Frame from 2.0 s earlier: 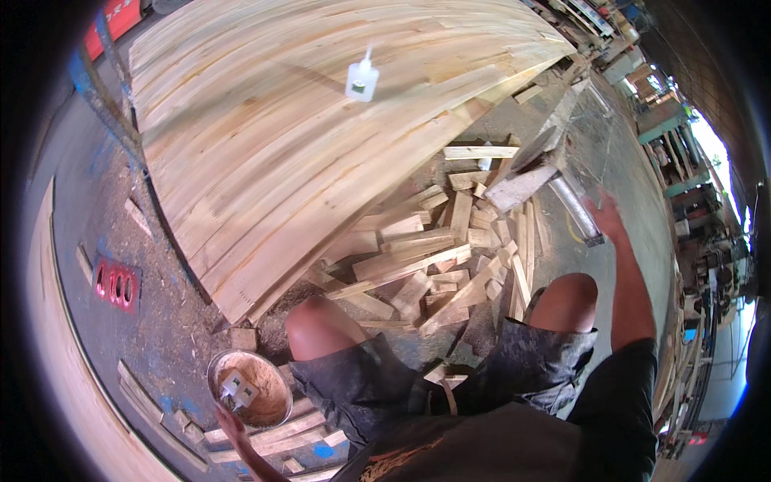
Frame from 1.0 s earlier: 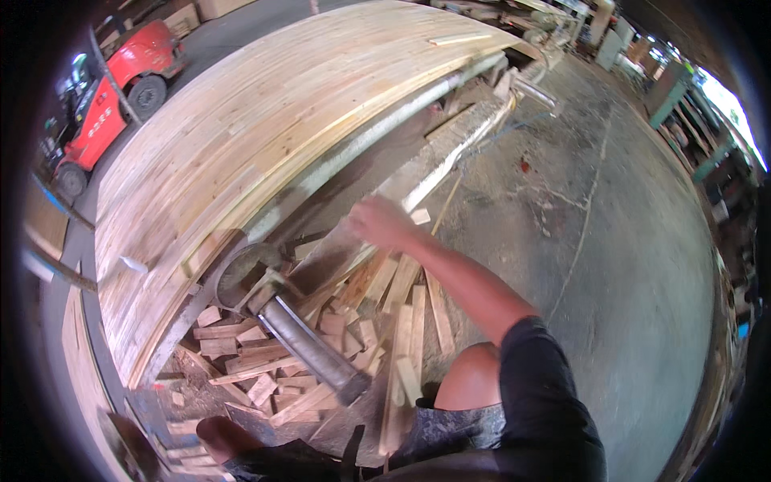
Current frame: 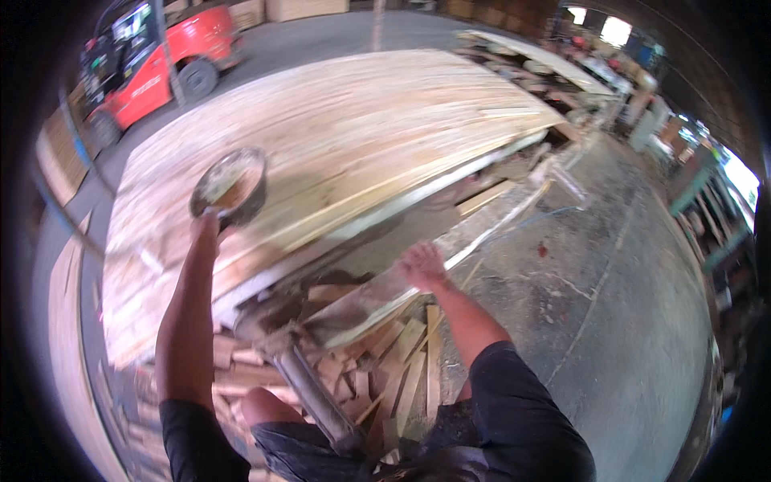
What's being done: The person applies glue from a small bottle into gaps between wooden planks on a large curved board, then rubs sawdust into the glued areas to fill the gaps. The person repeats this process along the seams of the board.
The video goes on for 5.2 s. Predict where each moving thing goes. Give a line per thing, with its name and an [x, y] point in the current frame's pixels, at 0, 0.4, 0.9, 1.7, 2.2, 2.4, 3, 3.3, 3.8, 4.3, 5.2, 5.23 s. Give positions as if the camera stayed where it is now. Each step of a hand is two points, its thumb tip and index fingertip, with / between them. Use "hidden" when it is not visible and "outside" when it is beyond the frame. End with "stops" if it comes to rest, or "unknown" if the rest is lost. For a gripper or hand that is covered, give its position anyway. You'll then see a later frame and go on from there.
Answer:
metal bowl of sawdust: [229, 188] [245, 173] stops
short wooden plank: [334, 293] [334, 293] [334, 293] [334, 293] [334, 293] [346, 289] [354, 231] [290, 236] [250, 245] [253, 244] [259, 244] [266, 240]
left hand: [216, 210]/[222, 211] [237, 241]/[232, 233] [254, 256]/[240, 239] [251, 242]/[241, 222] [262, 243]/[250, 216] [267, 242]/[251, 217] [226, 275]/[214, 256] [219, 291]/[207, 271] [223, 289]/[203, 268] [230, 287]/[205, 266] [227, 286]/[218, 267] [227, 286]/[218, 267]
right hand: [399, 266]/[405, 257] [413, 222]/[417, 221] [423, 168]/[419, 156] [426, 161]/[432, 149] [378, 280]/[375, 270] [354, 299]/[346, 288] [381, 239]/[357, 218] [324, 244]/[304, 223] [287, 248]/[267, 238] [289, 249]/[267, 239] [336, 201]/[346, 184] [353, 190]/[366, 175]

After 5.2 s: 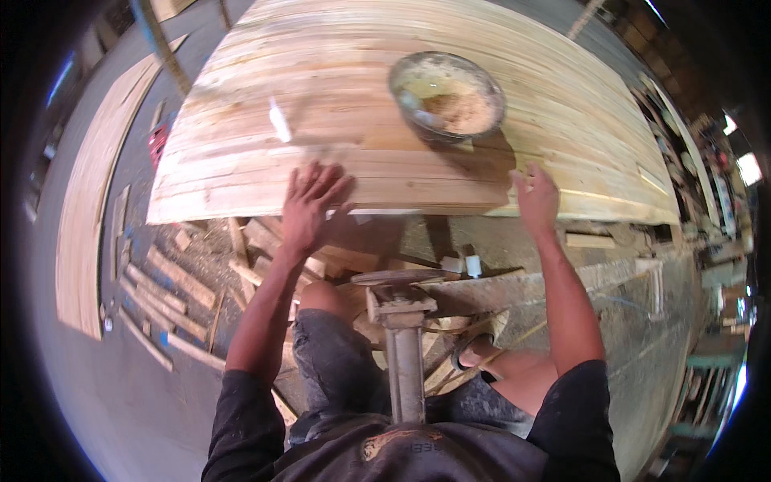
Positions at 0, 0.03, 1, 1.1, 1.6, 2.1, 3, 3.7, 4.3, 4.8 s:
short wooden plank: [434, 196] [444, 197] [474, 197] [474, 195] [473, 198] [485, 194] [428, 190] stops
left hand: [348, 203]/[349, 176] [348, 203]/[349, 176] [369, 206]/[368, 174] [376, 211]/[368, 175] [401, 228]/[414, 198] [415, 213]/[424, 187] [360, 204]/[337, 164] [359, 204]/[319, 159] [358, 204]/[328, 159] [351, 205]/[330, 162]
right hand: [511, 185]/[526, 174] [530, 185]/[546, 178] [536, 204]/[545, 203] [535, 204]/[545, 203] [539, 203]/[551, 202] [537, 206]/[548, 203] [459, 103]/[458, 101] [382, 213]/[369, 180] [432, 206]/[441, 174] [474, 207]/[487, 178]

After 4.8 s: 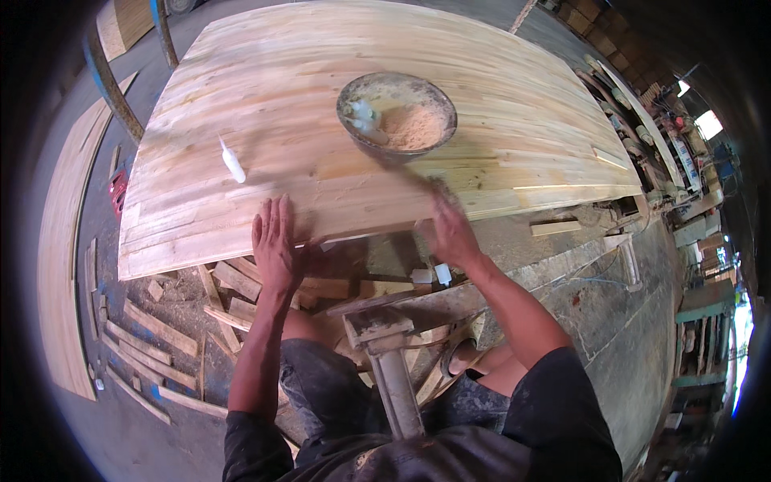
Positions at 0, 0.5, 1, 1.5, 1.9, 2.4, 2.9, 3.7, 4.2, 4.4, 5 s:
metal bowl of sawdust: [396, 114] [396, 114] [396, 114] [396, 114] [400, 114] [326, 96] [332, 90] stops
left hand: [314, 237]/[287, 198] [314, 237]/[285, 198] [309, 236]/[278, 199] [328, 152]/[318, 152] [385, 129]/[378, 132] [299, 113]/[308, 118] [342, 183]/[335, 150] [350, 196]/[358, 142] [352, 192]/[363, 148] [356, 188]/[362, 149] [343, 204]/[349, 154]
right hand: [435, 220]/[444, 190] [463, 211]/[472, 193] [328, 226]/[333, 187] [298, 203]/[286, 169] [321, 196]/[314, 163] [432, 149]/[453, 136] [485, 154]/[504, 146] [309, 265]/[305, 214] [477, 185]/[486, 170] [502, 198]/[511, 187] [487, 304]/[483, 292]

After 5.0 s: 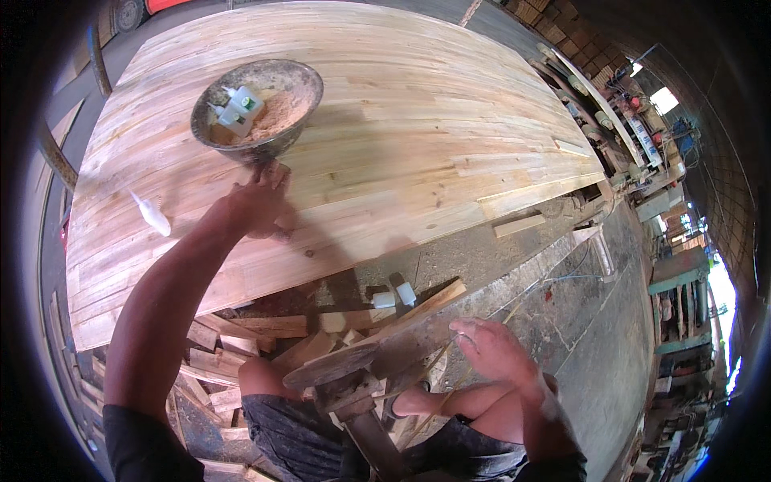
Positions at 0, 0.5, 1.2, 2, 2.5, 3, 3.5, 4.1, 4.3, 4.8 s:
small white glue bottle: [152, 214] [152, 214] [270, 327] [286, 261] [301, 258] [333, 249] [369, 239] [416, 227] [430, 223] [459, 214]
left hand: [283, 243]/[285, 181] [310, 202]/[301, 170] [293, 227]/[291, 166] [283, 230]/[295, 165] [288, 223]/[295, 158] [285, 236]/[297, 160] unknown
right hand: [461, 340]/[455, 325] [284, 333]/[259, 291] [299, 333]/[289, 309] [311, 260]/[299, 238] [334, 256]/[322, 243] [354, 253]/[346, 232] [386, 247]/[385, 231] [430, 239]/[429, 222] [441, 235]/[443, 220] [469, 226]/[470, 212]

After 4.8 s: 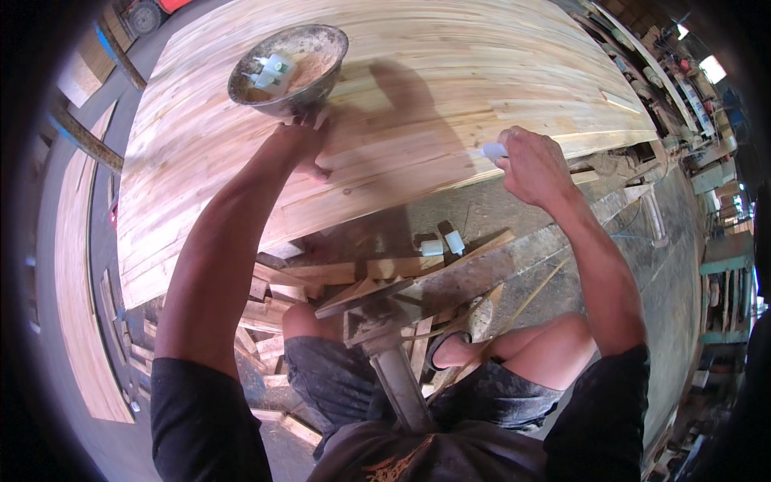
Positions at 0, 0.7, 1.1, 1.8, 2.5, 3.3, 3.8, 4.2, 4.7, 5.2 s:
small white glue bottle: [494, 151] [528, 147] [544, 146] [455, 108] stops
left hand: [320, 185]/[331, 114] [315, 183]/[329, 116] [316, 182]/[328, 114] [322, 184]/[333, 115] [327, 177]/[332, 115] [312, 217]/[310, 171] [325, 251]/[339, 226] [313, 228]/[296, 177] [314, 219]/[291, 186] [295, 220]/[280, 187]
right hand: [506, 163]/[506, 150] [537, 157]/[541, 149] [550, 156]/[556, 148] [447, 113]/[462, 105] [354, 179]/[378, 157] [355, 179]/[387, 160] [358, 179]/[384, 160] [352, 177]/[364, 154] [415, 178]/[445, 189] [598, 241]/[604, 243]

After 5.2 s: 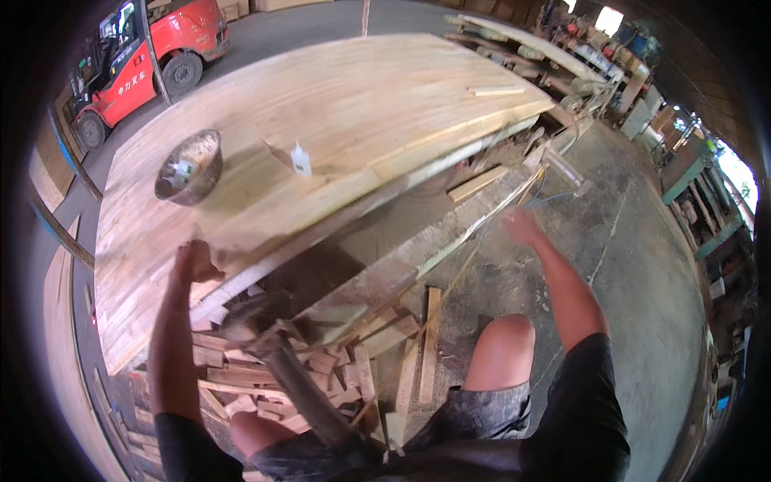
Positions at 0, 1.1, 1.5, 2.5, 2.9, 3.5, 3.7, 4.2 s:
short wooden plank: [478, 183] [478, 183] [478, 183] [452, 185] [435, 140] [424, 146] stops
left hand: [218, 282]/[204, 259] [379, 267]/[361, 271] [379, 260]/[372, 273] [379, 268]/[376, 274] [403, 184]/[397, 196] [381, 165]/[392, 178] stops
right hand: [498, 217]/[509, 217] [452, 202]/[458, 205] [454, 207]/[463, 212] [454, 194]/[433, 186] [430, 151]/[411, 133] [405, 163]/[389, 153] stops

